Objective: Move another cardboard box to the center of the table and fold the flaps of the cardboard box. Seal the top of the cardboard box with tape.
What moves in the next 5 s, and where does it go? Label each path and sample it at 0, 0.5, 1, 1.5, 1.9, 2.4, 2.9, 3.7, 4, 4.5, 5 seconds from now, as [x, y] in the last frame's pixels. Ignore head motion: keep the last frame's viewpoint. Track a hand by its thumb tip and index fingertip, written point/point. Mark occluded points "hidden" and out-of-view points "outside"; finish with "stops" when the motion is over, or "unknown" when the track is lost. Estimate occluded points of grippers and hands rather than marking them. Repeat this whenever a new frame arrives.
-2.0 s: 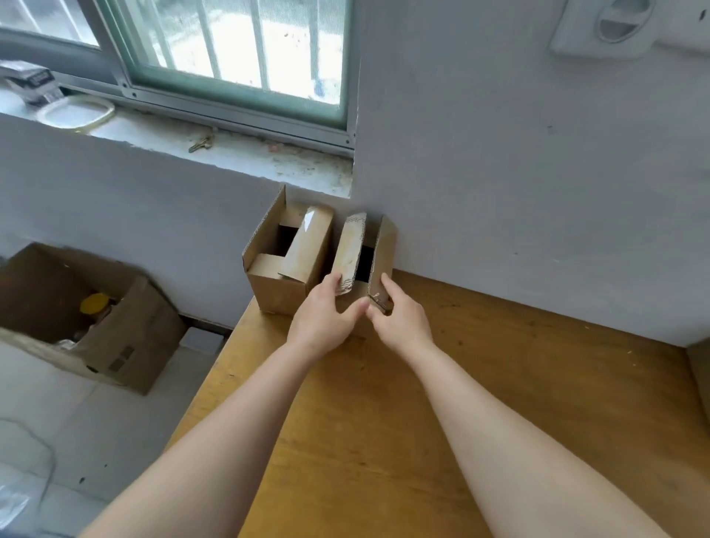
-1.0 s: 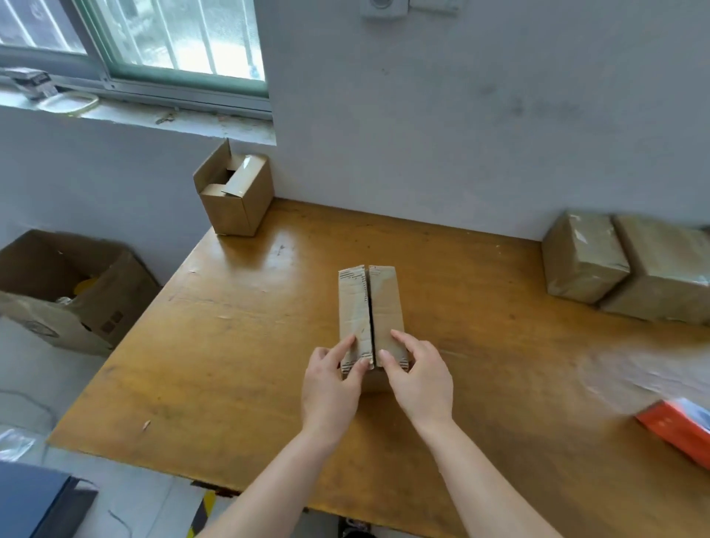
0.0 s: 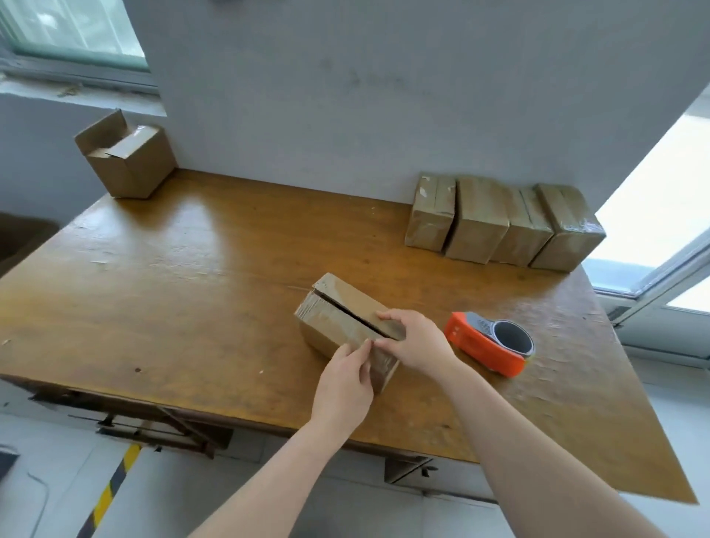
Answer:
small cardboard box: [351, 329] [374, 325] [400, 312] [409, 313] [406, 325] stops
orange tape dispenser: [490, 342] [490, 342] [485, 339] [456, 250] [423, 272] [421, 271] [424, 270] [406, 295] [407, 294] [422, 295] [426, 298]
left hand: [366, 352]/[368, 328] [376, 333]/[376, 286] [412, 321]/[398, 279] [411, 306]/[400, 276] [390, 237]/[403, 254] [378, 236]/[399, 255] [381, 275]/[367, 242] [350, 277]/[365, 295] [360, 289]/[367, 292] [336, 296]/[341, 304] [337, 311]/[342, 321]
right hand: [374, 337]/[376, 309] [402, 315]/[397, 296] [468, 346]/[498, 338] [473, 227]/[472, 253] [437, 239]/[435, 267] [433, 238]/[435, 263] [424, 226]/[443, 264] [386, 260]/[415, 285] [385, 258]/[417, 286] [396, 262]/[431, 280] [401, 270]/[437, 284]

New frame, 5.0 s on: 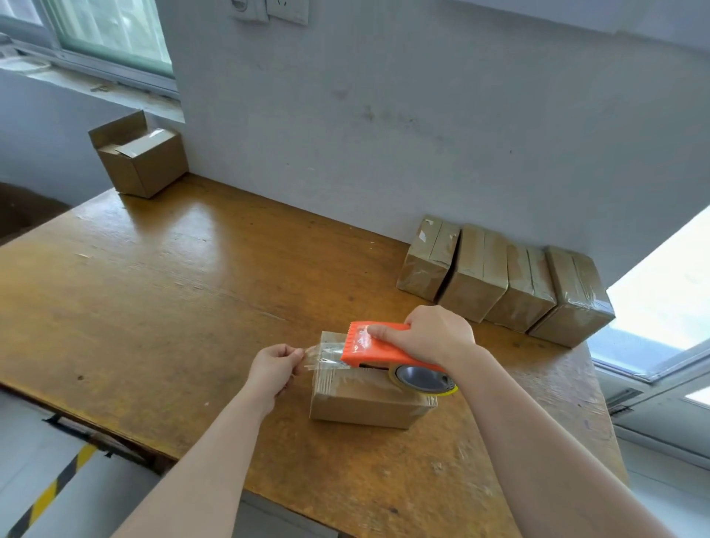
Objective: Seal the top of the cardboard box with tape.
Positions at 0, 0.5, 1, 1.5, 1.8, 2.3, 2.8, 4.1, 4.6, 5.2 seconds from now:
small cardboard box: [372, 385] [372, 385] [372, 386] [369, 384] [373, 384] [376, 380] [378, 381] [386, 377] stops
orange tape dispenser: [398, 355] [392, 358] [384, 359] [393, 357] [431, 374] [479, 379] [475, 388] [502, 412] [488, 421] [465, 397]
left hand: [300, 352]/[302, 364] [311, 353]/[305, 356] [319, 336]/[317, 340] [321, 340]/[321, 342] [324, 339]/[318, 352] [329, 337]/[322, 346] [329, 336]/[319, 344] [423, 353]/[384, 319] stops
right hand: [367, 324]/[406, 344] [361, 327]/[402, 345] [353, 333]/[396, 344] [365, 329]/[405, 344] [404, 347]/[441, 361] [460, 357]/[489, 376] [467, 370]/[478, 385] [497, 392]/[501, 411] [468, 395]/[499, 417] [439, 376]/[476, 388]

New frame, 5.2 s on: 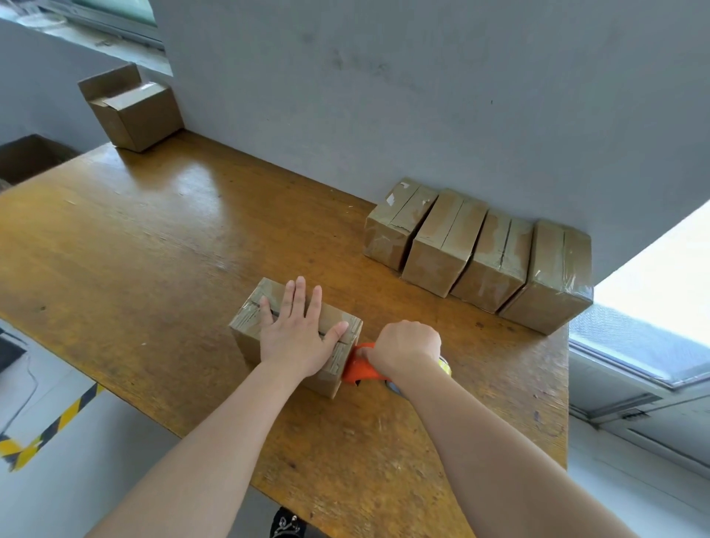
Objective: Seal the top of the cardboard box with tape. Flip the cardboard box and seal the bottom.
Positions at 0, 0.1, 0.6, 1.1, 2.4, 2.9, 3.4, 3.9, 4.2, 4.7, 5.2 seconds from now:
orange tape dispenser: [383, 367] [384, 367] [396, 368] [385, 396] [357, 320] [343, 333] [360, 340] [361, 342] [354, 345] [338, 343] [339, 345]
left hand: [345, 318]/[316, 280] [346, 318]/[317, 280] [344, 320]/[315, 282] [331, 335]/[323, 290] [292, 301]/[314, 296] [285, 306]/[283, 321] [262, 323]/[264, 338] [266, 346]/[272, 355] [264, 349]/[271, 359] [259, 343]/[260, 347] [275, 363]/[269, 368]
right hand: [361, 343]/[397, 360] [364, 342]/[394, 356] [376, 352]/[384, 357] [361, 364]/[395, 380] [363, 282]/[365, 317] [327, 312]/[350, 323] [338, 321]/[369, 331] [331, 329]/[371, 335] [324, 334]/[364, 338] [311, 334]/[348, 336] [314, 336]/[350, 340]

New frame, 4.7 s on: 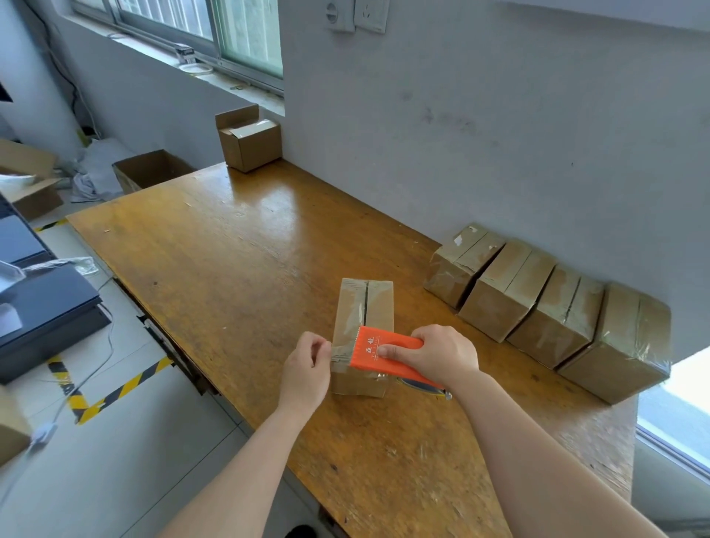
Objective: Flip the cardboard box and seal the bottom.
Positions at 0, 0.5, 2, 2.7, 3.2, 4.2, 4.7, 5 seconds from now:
small cardboard box: [363, 334] [363, 334] [374, 327] [384, 315] [388, 316] [389, 312] [381, 306] [383, 305]
orange tape dispenser: [398, 357] [399, 360] [410, 360] [457, 366] [441, 359] [444, 363] [441, 372] [451, 381]
left hand: [326, 344]/[327, 348] [337, 365]/[331, 368] [348, 323]/[340, 314] [354, 311]/[344, 300] [359, 312]/[348, 300] [400, 311]/[381, 284] [394, 322]/[374, 286] [394, 322]/[375, 285]
right hand: [377, 343]/[406, 354] [379, 345]/[408, 358] [396, 346]/[419, 361] [445, 354]/[469, 374] [419, 351]/[458, 363] [418, 345]/[456, 363] [426, 355]/[449, 382] [437, 365]/[463, 391]

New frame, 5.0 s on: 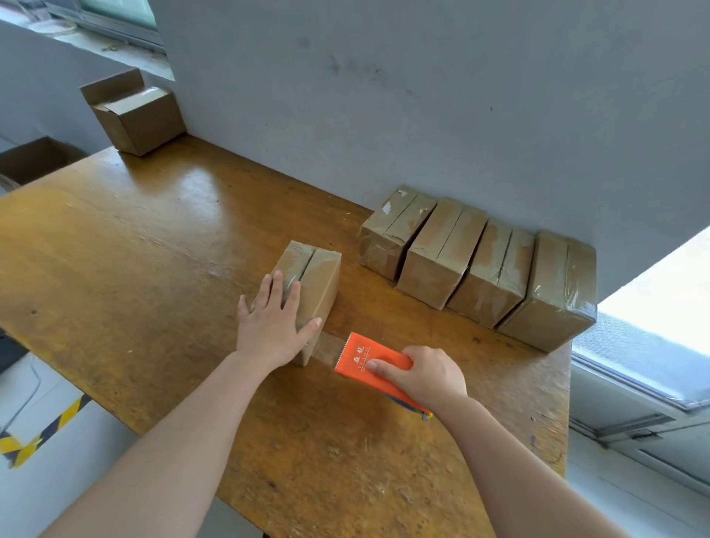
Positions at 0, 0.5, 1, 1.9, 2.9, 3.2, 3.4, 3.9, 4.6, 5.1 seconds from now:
small cardboard box: [302, 300] [303, 299] [298, 295] [293, 295] [290, 299] [289, 300] [289, 300] [286, 298] [292, 299] [299, 289]
orange tape dispenser: [383, 372] [351, 356] [330, 343] [317, 374] [359, 369] [343, 383] [321, 381] stops
left hand: [319, 315]/[295, 275] [322, 317]/[298, 275] [324, 317]/[297, 277] [318, 316]/[293, 275] [285, 305]/[286, 277] [261, 307]/[265, 277] [261, 328]/[255, 291] [254, 326]/[249, 328] [260, 327]/[243, 335] [273, 315]/[278, 282]
right hand: [367, 357]/[400, 376] [330, 345]/[370, 356] [327, 334]/[355, 342] [318, 357]/[342, 362] [370, 362]/[396, 364] [340, 385]/[383, 380] [297, 353]/[331, 372] [295, 336]/[312, 351] [313, 337]/[317, 347] [324, 318]/[327, 306]

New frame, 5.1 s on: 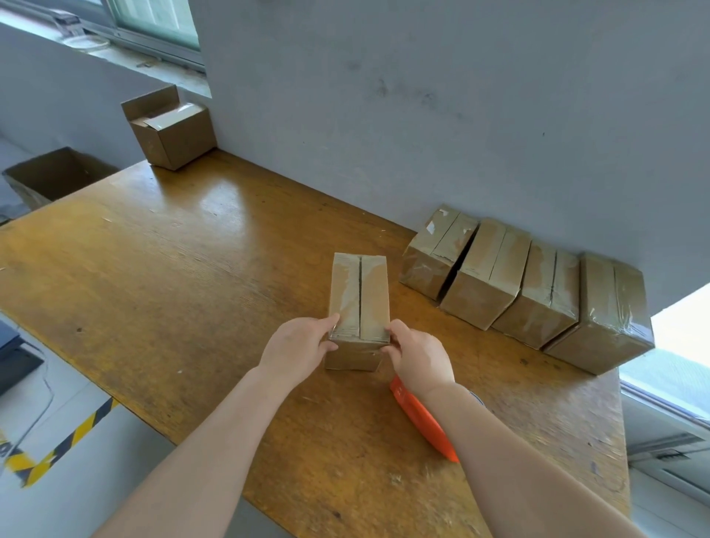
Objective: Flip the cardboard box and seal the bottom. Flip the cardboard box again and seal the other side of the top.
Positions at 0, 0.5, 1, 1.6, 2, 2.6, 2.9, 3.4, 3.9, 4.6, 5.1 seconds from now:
small cardboard box: [359, 311] [358, 309] [361, 322] [327, 318] [335, 320] [337, 322] stops
orange tape dispenser: [436, 418] [436, 418] [436, 418] [436, 418] [439, 417] [438, 370] [420, 389] [406, 421] [403, 402] [409, 347] [408, 349]
left hand: [333, 336]/[336, 303] [345, 329]/[330, 298] [348, 343]/[332, 299] [341, 329]/[309, 285] [333, 332]/[335, 296] [344, 331]/[342, 305] [377, 297]/[384, 303] [335, 303]/[339, 316] [287, 329]/[291, 345] [301, 351]/[305, 353] [311, 350]/[285, 356]
right hand: [385, 341]/[385, 328] [367, 337]/[377, 339] [406, 335]/[405, 313] [354, 360]/[356, 360] [391, 398]/[439, 388] [427, 357]/[436, 316] [410, 342]/[403, 295] [371, 331]/[388, 326] [352, 341]/[385, 333] [365, 324]/[391, 301] [368, 331]/[396, 320]

